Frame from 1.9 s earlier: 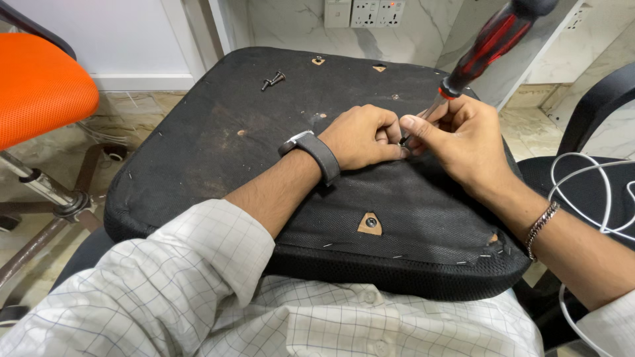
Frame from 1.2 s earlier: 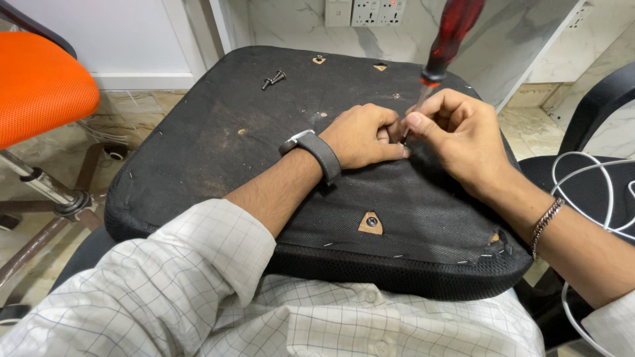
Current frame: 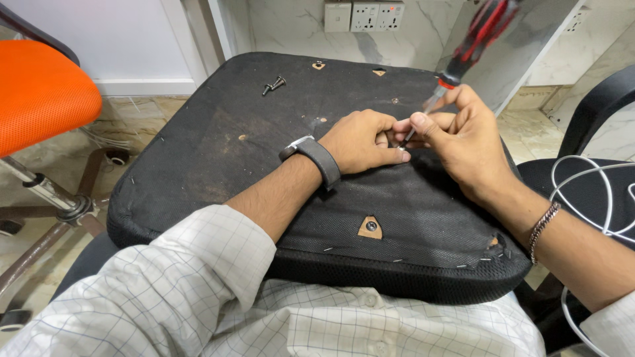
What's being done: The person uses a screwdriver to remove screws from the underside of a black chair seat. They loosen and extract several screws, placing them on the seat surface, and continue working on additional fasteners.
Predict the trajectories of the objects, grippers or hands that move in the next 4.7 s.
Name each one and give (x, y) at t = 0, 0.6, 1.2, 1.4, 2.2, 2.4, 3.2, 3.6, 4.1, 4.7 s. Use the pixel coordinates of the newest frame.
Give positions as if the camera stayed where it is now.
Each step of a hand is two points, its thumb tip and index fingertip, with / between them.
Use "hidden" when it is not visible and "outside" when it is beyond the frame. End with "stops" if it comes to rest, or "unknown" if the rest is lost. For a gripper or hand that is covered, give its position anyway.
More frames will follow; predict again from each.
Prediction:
red and black screwdriver: (457, 67) (443, 70) (447, 71) (451, 71) (459, 70) (458, 68) (447, 67) (462, 77) (444, 70) (443, 71)
right hand: (420, 114)/(429, 108) (417, 117)/(414, 121) (410, 124)/(417, 127) (419, 121)/(412, 122) (421, 119)/(405, 118) (425, 113)/(424, 116) (421, 114)/(415, 115) (420, 118)/(420, 125) (415, 119)/(415, 121) (416, 120)/(403, 127)

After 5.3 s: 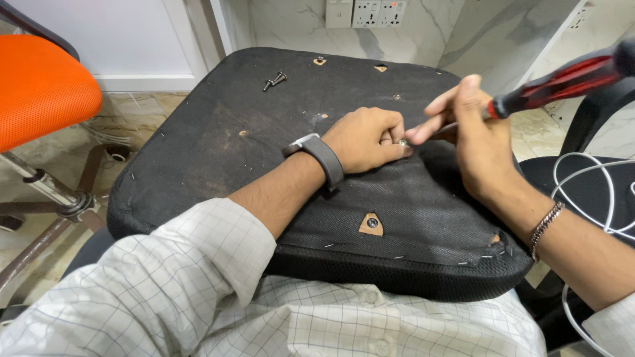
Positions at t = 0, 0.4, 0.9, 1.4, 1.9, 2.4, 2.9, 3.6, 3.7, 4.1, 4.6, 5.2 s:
red and black screwdriver: (518, 101) (501, 86) (473, 83) (468, 85) (468, 82) (447, 90) (427, 102) (441, 95) stops
left hand: (408, 153)/(390, 147) (423, 153)/(389, 151) (415, 150)/(398, 146) (411, 155)/(403, 149) (419, 146)/(404, 143) (414, 155)/(400, 146) (415, 150)/(395, 147) (413, 153)/(401, 148) (413, 152)/(390, 149) (410, 153)/(415, 147) (410, 151)/(399, 146) (407, 151)/(414, 144)
right hand: (474, 79)/(437, 111) (463, 84)/(439, 115) (449, 95)/(450, 110) (445, 98)/(446, 112) (446, 96)/(444, 113) (429, 107)/(432, 121) (416, 126)/(425, 134) (424, 115)/(438, 123) stops

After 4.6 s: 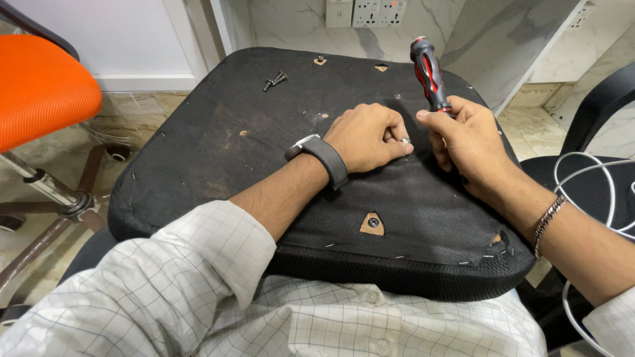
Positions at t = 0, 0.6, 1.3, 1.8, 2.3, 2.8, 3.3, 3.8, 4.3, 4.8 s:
left hand: (408, 150)/(397, 145) (405, 150)/(412, 143) (416, 145)/(393, 147) (404, 154)/(403, 144) (412, 146)/(401, 137) (414, 158)/(386, 147) (422, 148)/(386, 151) (416, 145)/(401, 142) stops

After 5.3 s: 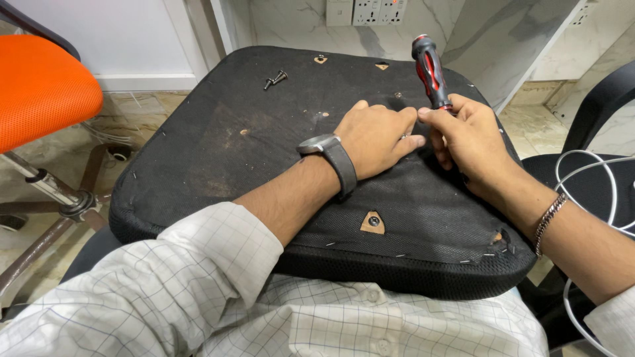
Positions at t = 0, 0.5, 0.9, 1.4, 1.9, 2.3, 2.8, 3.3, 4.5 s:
left hand: (421, 142)/(406, 133) (417, 139)/(406, 136) (409, 140)/(388, 141) (413, 139)/(408, 138) (412, 145)/(412, 137) (411, 145)/(406, 140) (406, 146)/(408, 142) (411, 143)/(412, 138) (345, 137)/(330, 136)

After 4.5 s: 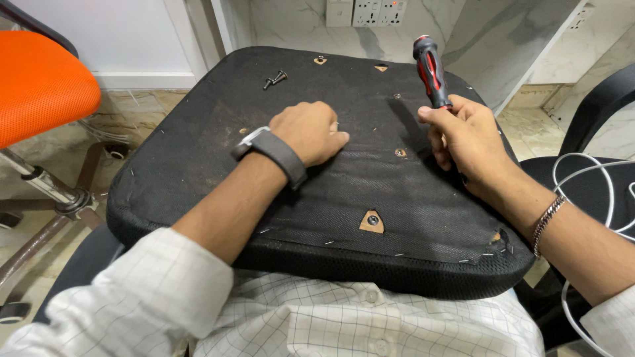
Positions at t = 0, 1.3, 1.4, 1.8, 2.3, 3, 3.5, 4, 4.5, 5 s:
red and black screwdriver: (438, 93) (443, 100) (456, 95) (478, 81) (459, 65) (465, 73) (468, 105) (485, 166) (478, 158) (428, 129)
black chair seat: (315, 163) (322, 161) (323, 162) (320, 157) (319, 150) (319, 153) (296, 161) (290, 170) (311, 164) (315, 167)
left hand: (343, 138)/(328, 137) (253, 199)/(246, 172) (245, 195)/(247, 171) (236, 185)/(239, 167) (220, 163)/(227, 146) (147, 95)/(146, 98) (153, 86)/(122, 89) (182, 91)/(137, 81) (235, 81)/(206, 41) (389, 166)/(372, 134)
right hand: (423, 113)/(431, 123) (442, 125)/(460, 118) (447, 112)/(468, 101) (464, 95)/(480, 96) (451, 78)/(468, 71) (466, 87)/(477, 80) (474, 125)/(488, 124) (493, 197)/(514, 193) (488, 175)/(515, 195) (445, 145)/(453, 165)

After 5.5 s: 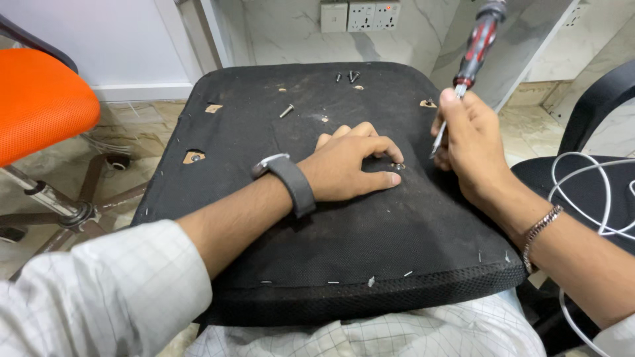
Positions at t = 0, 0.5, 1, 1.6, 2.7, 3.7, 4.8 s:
red and black screwdriver: (466, 72) (454, 88) (438, 97) (421, 102) (401, 101) (426, 100) (421, 97)
left hand: (394, 185)/(396, 167) (401, 173)/(395, 164) (397, 172)/(391, 168) (395, 173)/(384, 172) (400, 171)/(385, 162) (402, 171)/(385, 173) (401, 176)/(386, 168)
right hand: (448, 92)/(441, 122) (417, 126)/(419, 136) (411, 125)/(410, 138) (399, 142)/(404, 146) (396, 140)/(398, 138) (408, 137)/(402, 137) (407, 133)/(412, 136)

